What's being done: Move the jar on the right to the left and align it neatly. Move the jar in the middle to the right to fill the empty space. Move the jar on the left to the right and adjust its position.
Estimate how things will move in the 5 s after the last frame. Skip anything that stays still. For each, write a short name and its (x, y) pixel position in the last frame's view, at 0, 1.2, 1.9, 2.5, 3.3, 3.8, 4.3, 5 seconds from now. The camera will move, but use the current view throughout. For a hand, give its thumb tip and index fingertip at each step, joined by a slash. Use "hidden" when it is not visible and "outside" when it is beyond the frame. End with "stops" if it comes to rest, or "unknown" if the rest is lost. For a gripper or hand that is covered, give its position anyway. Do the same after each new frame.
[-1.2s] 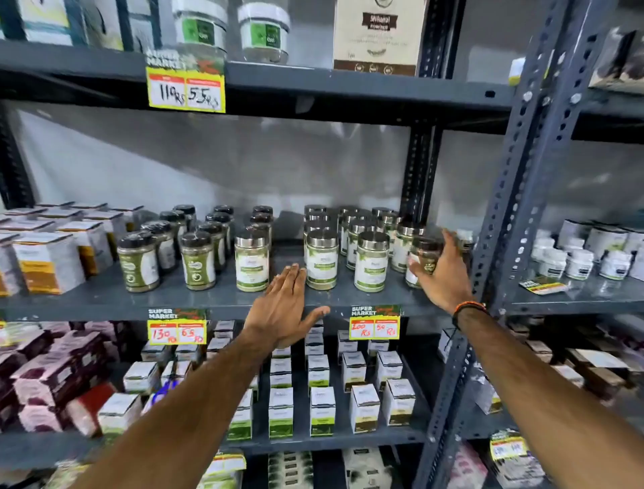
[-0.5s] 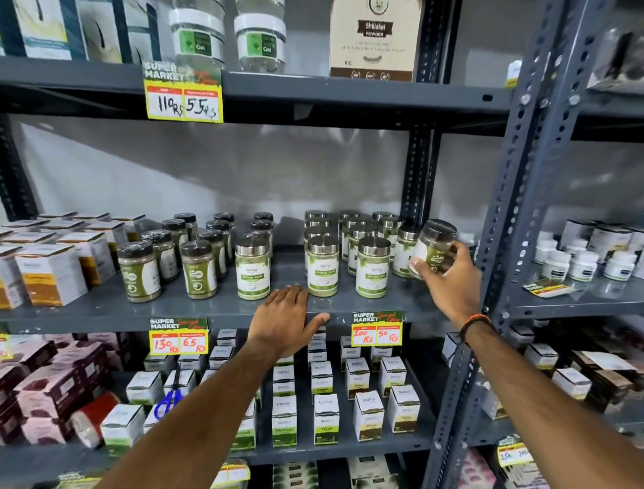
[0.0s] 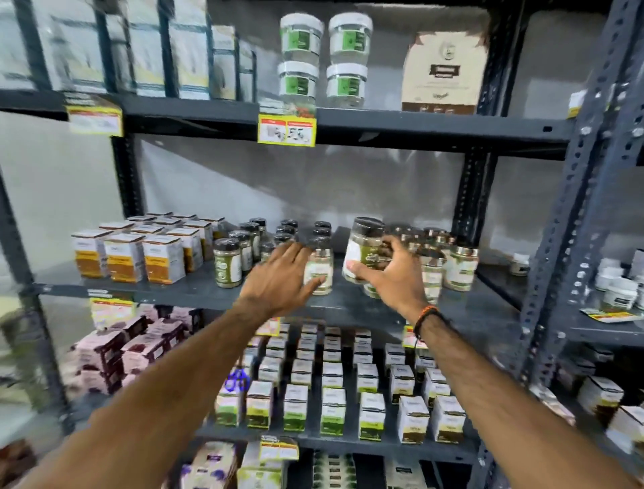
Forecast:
small dark-lidded jar with olive green label: (364, 250) (286, 272) stops
silver-lidded jar with white and green label: (320, 270) (320, 270) (320, 267) (378, 236) (482, 284) (476, 285) (476, 278) (476, 277)
left hand: (324, 276)/(308, 253) (216, 290)/(202, 282) (217, 290)/(204, 278) (266, 244)/(246, 225) (375, 304)/(352, 285) stops
right hand: (348, 262)/(374, 239) (268, 288)/(292, 270) (306, 283)/(320, 274) (362, 255)/(377, 246) (470, 300)/(490, 289) (459, 309)/(487, 298) (458, 299)/(476, 295) (460, 297)/(489, 291)

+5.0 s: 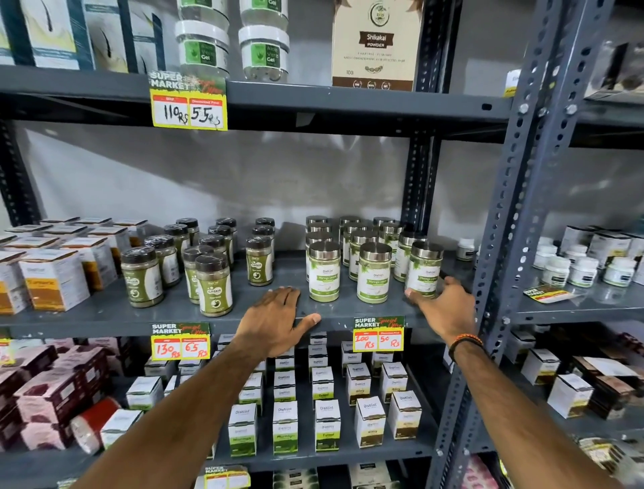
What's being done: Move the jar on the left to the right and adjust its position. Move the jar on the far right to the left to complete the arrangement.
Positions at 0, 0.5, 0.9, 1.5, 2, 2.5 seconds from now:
small dark-lidded jar with olive green label: (213, 284) (213, 284) (213, 284) (241, 278) (252, 274) (255, 273)
left hand: (319, 314)/(296, 288) (236, 244)/(216, 213) (119, 282)/(95, 251) (125, 313)/(117, 299) stops
right hand: (408, 293)/(437, 283) (263, 285)/(292, 259) (190, 310)/(237, 275) (221, 303)/(243, 291) (232, 300)/(252, 293) (234, 300)/(256, 296)

